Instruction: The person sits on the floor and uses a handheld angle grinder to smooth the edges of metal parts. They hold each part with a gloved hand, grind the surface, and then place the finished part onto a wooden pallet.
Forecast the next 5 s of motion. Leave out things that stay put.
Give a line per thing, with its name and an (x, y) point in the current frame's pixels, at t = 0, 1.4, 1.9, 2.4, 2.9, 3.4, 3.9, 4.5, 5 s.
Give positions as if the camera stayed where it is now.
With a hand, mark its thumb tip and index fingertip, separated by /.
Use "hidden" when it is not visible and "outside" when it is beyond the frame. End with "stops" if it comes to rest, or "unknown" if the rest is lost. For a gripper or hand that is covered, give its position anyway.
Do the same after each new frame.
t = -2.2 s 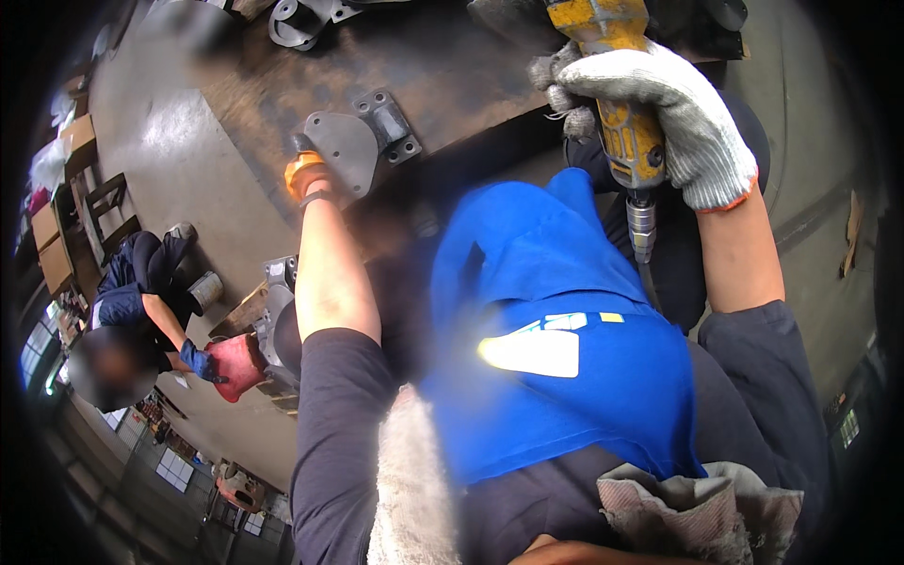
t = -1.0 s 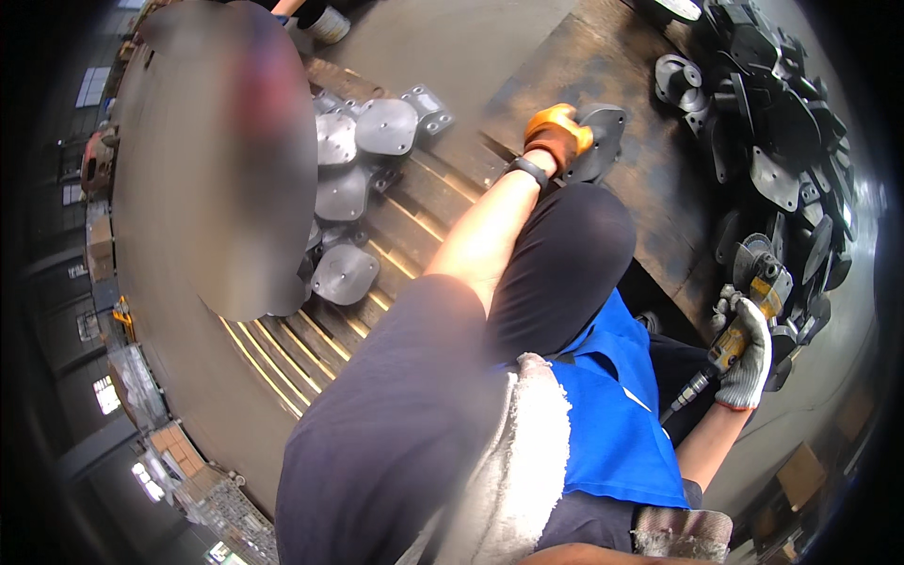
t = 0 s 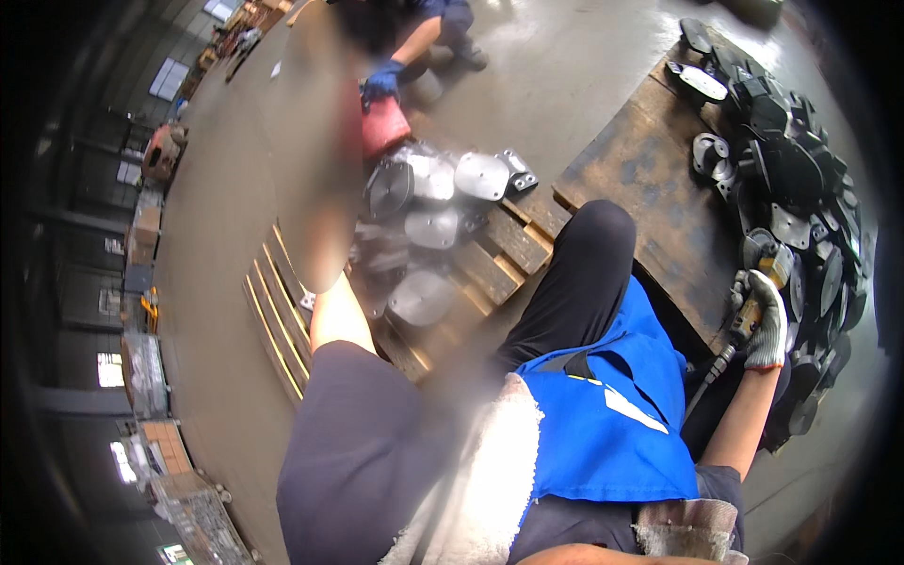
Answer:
yellow angle grinder: (756, 302) (749, 295) (750, 295) (756, 314) (743, 296) (751, 303) (740, 299) (732, 305) (742, 307)
left hand: (331, 223)/(320, 242) (703, 180)/(687, 181) (688, 169)/(670, 165) (676, 151)/(663, 161) (694, 159)/(678, 170) (696, 178)/(687, 177) (696, 177)/(678, 183) (679, 168)/(670, 175) (691, 163)/(675, 175)
right hand: (755, 274)/(746, 274) (737, 288)/(738, 286) (739, 287)/(739, 284) (741, 302)/(740, 306) (719, 321)/(723, 291) (738, 296)/(735, 296) (726, 294)/(727, 292) (716, 298)/(715, 310) (729, 296)/(721, 301)

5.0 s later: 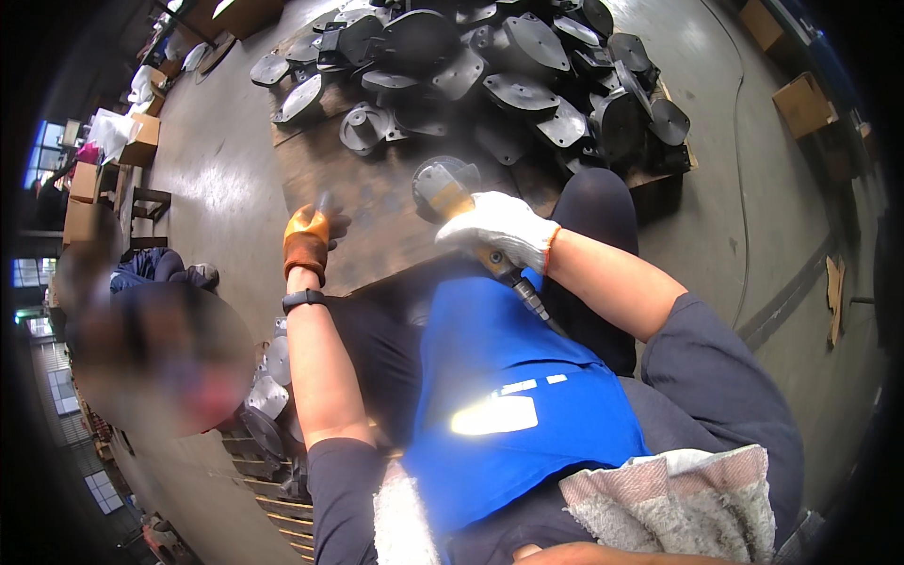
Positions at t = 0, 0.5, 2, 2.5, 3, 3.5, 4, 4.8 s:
yellow angle grinder: (469, 219) (473, 213) (470, 216) (468, 204) (567, 170) (734, 203) (729, 186) (678, 166)
gray metal bracket with oval plate: (619, 127) (619, 127) (619, 127) (619, 127) (619, 127) (619, 127) (627, 123) (414, 209)
left hand: (328, 192)/(338, 209) (334, 210)/(332, 213) (329, 199)/(336, 210) (244, 159)/(238, 162) (388, 117)/(381, 120) (594, 116)/(579, 115) (624, 135)/(601, 122) (406, 196)/(382, 204)
right hand: (440, 243)/(455, 239) (458, 236)/(462, 233) (447, 230)/(456, 225) (446, 219)/(455, 223) (544, 177)/(540, 178) (733, 193)/(718, 184) (726, 179)/(709, 176) (666, 141)/(648, 138)

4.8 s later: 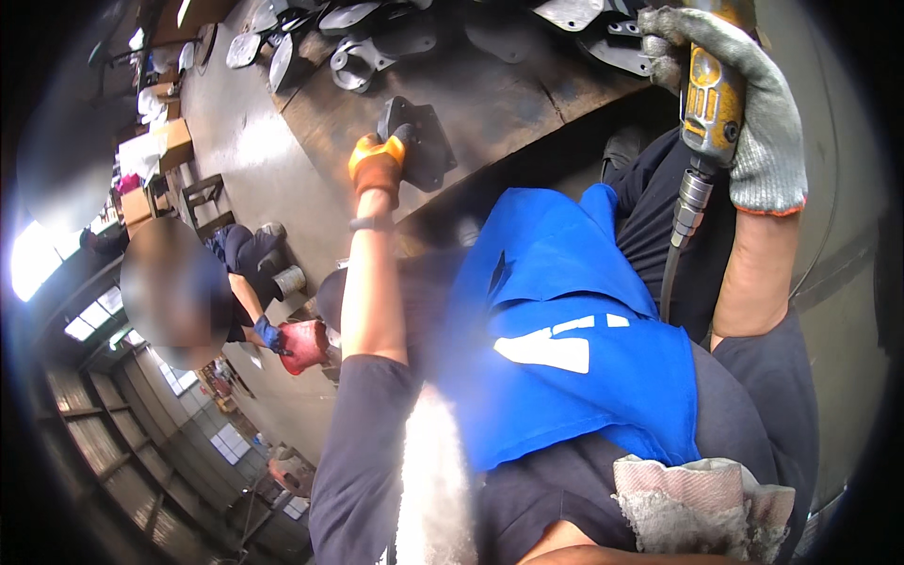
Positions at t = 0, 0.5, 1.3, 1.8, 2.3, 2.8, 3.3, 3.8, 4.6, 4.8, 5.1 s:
yellow angle grinder: (716, 71) (609, 45) (540, 120) (541, 99) (552, 100) (553, 100) (554, 106) (546, 99) (487, 122) (484, 128) (476, 136)
left hand: (406, 130)/(389, 141) (387, 131)/(386, 144) (379, 148)/(395, 160) (381, 145)/(388, 158) (386, 144)/(395, 156) (392, 145)/(401, 156) (396, 150)/(401, 160) (379, 146)/(390, 167) stops
right hand: (688, 30)/(660, 24) (575, 22)/(561, 31) (522, 133)/(532, 131) (529, 115)/(540, 115) (538, 111)/(545, 117) (539, 107)/(544, 113) (540, 112)/(544, 118) (526, 104)/(531, 108) (475, 152)/(489, 146) (489, 158)/(477, 158) (463, 159)/(481, 160)

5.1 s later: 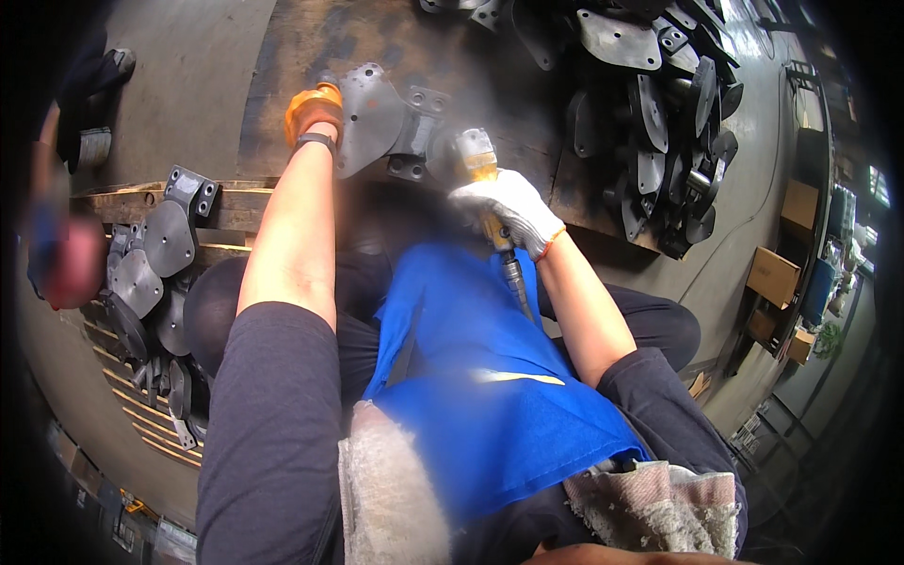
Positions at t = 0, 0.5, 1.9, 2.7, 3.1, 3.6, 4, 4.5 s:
yellow angle grinder: (486, 186) (486, 180) (481, 179) (477, 189) (469, 195) (467, 193) (471, 196) (472, 199)
right hand: (457, 195)/(466, 206) (458, 186)/(461, 196) (449, 188)/(462, 196) (452, 205)/(467, 210) (447, 217)/(461, 209) stops

